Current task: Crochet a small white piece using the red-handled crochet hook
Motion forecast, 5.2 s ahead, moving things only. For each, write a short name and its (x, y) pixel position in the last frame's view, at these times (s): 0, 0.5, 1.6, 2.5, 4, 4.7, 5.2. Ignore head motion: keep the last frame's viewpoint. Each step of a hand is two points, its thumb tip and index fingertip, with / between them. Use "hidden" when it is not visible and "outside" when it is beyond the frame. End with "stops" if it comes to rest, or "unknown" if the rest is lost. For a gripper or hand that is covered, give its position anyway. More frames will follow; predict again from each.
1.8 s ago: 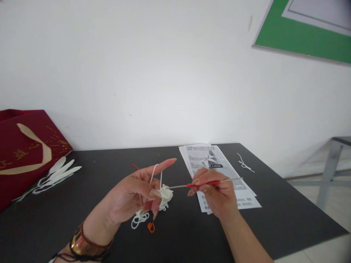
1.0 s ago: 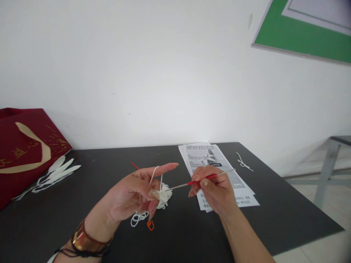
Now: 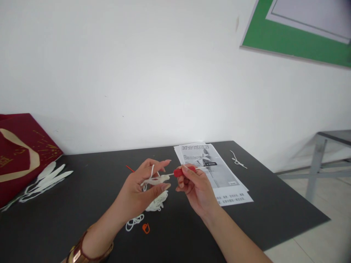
red-handled crochet hook: (183, 171) (182, 172) (190, 175) (191, 178) (183, 176) (183, 175) (187, 175)
small white crochet piece: (159, 180) (159, 180) (152, 179) (149, 190) (164, 180) (165, 182) (167, 187)
left hand: (168, 183)/(170, 161) (168, 176)/(160, 154) (160, 175)/(158, 153) (152, 196)/(164, 160) (169, 174)/(163, 155) (166, 170)/(163, 156) (147, 167)/(126, 187)
right hand: (183, 165)/(180, 169) (183, 167)/(178, 169) (187, 175)/(183, 173) (194, 178)/(190, 178) (172, 177)/(172, 174) (170, 178)/(171, 174) (176, 181)/(177, 178)

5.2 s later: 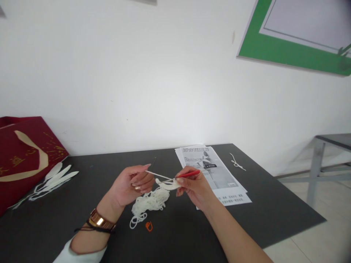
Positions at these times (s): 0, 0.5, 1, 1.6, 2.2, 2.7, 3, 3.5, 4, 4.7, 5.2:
small white crochet piece: (169, 185) (170, 191) (168, 189) (169, 187) (169, 188) (169, 189) (169, 187) (168, 186) (168, 186) (163, 181) (167, 176)
left hand: (151, 166)/(132, 185) (147, 161)/(154, 173) (172, 181)/(162, 152) (171, 181)/(167, 157) (176, 187)/(171, 159) (174, 186)/(165, 154) (174, 185)/(165, 152) (172, 185)/(168, 154) (171, 186)/(166, 153) (166, 180)/(157, 148) (170, 175)/(155, 151)
right hand: (178, 179)/(179, 177) (178, 185)/(180, 181) (172, 185)/(175, 181) (174, 183)/(177, 179) (172, 185)/(175, 182) (172, 185)/(174, 182) (174, 184)/(176, 181) (175, 185)/(178, 182) (173, 184)/(174, 181) (181, 168)/(178, 169) (178, 181)/(175, 176)

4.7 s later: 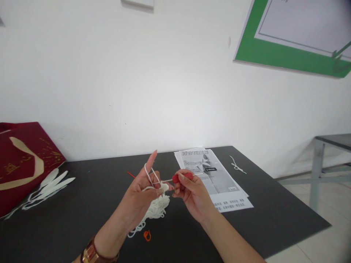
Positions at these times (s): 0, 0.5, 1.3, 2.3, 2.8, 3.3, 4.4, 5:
red-handled crochet hook: (182, 178) (186, 188) (184, 183) (197, 185) (199, 198) (187, 209) (198, 195) (184, 211)
small white crochet piece: (161, 188) (165, 183) (165, 196) (162, 209) (162, 197) (162, 187) (162, 190) (162, 187)
left hand: (164, 187)/(155, 153) (168, 182)/(153, 156) (164, 199)/(164, 160) (163, 208)/(166, 162) (165, 194)/(161, 159) (164, 184)/(156, 157) (162, 189)/(157, 158) (162, 187)/(152, 156)
right hand: (179, 174)/(177, 175) (177, 188)/(174, 183) (182, 182)/(180, 181) (197, 183)/(193, 187) (190, 198)/(186, 197) (180, 208)/(173, 201) (192, 196)/(189, 192) (181, 211)/(173, 205)

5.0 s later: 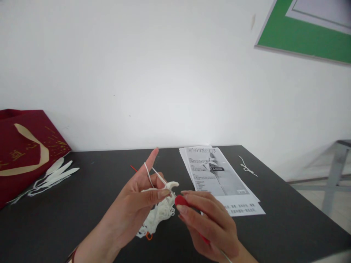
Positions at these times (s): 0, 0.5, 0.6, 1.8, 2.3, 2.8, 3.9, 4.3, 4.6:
red-handled crochet hook: (193, 218) (195, 216) (199, 214) (200, 182) (199, 201) (210, 190) (205, 186) (206, 188) (206, 188)
small white crochet piece: (167, 187) (162, 181) (162, 182) (168, 186) (169, 186) (165, 198) (165, 209) (161, 213) (160, 210)
left hand: (167, 187)/(157, 151) (168, 180)/(141, 141) (168, 179)/(145, 142) (176, 186)/(158, 151) (167, 190)/(169, 159) (163, 200)/(172, 160) (162, 210)/(174, 167) (157, 214)/(176, 169) (157, 209)/(176, 170)
right hand: (189, 217)/(181, 211) (187, 214)/(182, 204) (191, 211)/(186, 203) (196, 177)/(191, 180) (190, 200)/(186, 195) (208, 192)/(204, 187) (205, 180)/(200, 185) (206, 182)/(202, 187) (206, 184)/(202, 187)

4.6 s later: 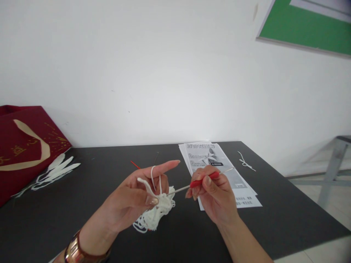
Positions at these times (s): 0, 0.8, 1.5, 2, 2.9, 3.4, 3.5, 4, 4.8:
red-handled crochet hook: (204, 180) (203, 181) (203, 181) (204, 181) (204, 181) (205, 181) (204, 181) (198, 179) (189, 173)
small white crochet piece: (159, 200) (159, 200) (159, 198) (159, 196) (160, 194) (160, 193) (160, 194) (161, 194) (158, 181)
left hand: (157, 199)/(174, 163) (162, 190)/(177, 163) (164, 186)/(179, 162) (165, 184)/(179, 162) (168, 183)/(178, 161) (164, 181)/(178, 162) (165, 183)/(179, 161) (166, 185)/(179, 163) (168, 181)/(172, 156)
right hand: (204, 176)/(200, 179) (203, 177)/(199, 181) (203, 177)/(198, 180) (204, 177)/(200, 181) (203, 178)/(198, 181) (204, 175)/(198, 179) (203, 176)/(197, 180) (197, 175)/(191, 180) (191, 167)/(184, 172)

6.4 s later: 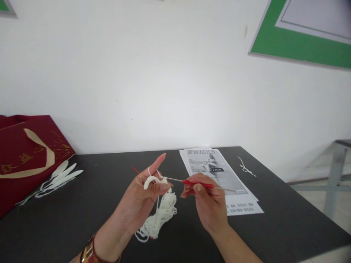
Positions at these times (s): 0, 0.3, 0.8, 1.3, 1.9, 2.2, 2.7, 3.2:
red-handled crochet hook: (198, 185) (202, 183) (203, 185) (190, 179) (190, 181) (191, 179) (192, 179) (198, 180)
small white crochet piece: (156, 180) (154, 183) (151, 187) (161, 190) (169, 188) (168, 184) (170, 187) (177, 188)
left hand: (168, 183)/(165, 156) (168, 186)/(164, 154) (162, 198)/(168, 159) (176, 192)/(173, 164) (182, 186)/(179, 168) (176, 181)/(176, 168) (178, 181)/(175, 167) (171, 189)/(178, 174)
right hand: (194, 185)/(191, 182) (201, 181)/(195, 180) (204, 183)/(199, 183) (192, 174)/(187, 176) (185, 179)/(184, 178) (189, 175)/(186, 174) (179, 183)/(183, 178) (185, 184)/(190, 181)

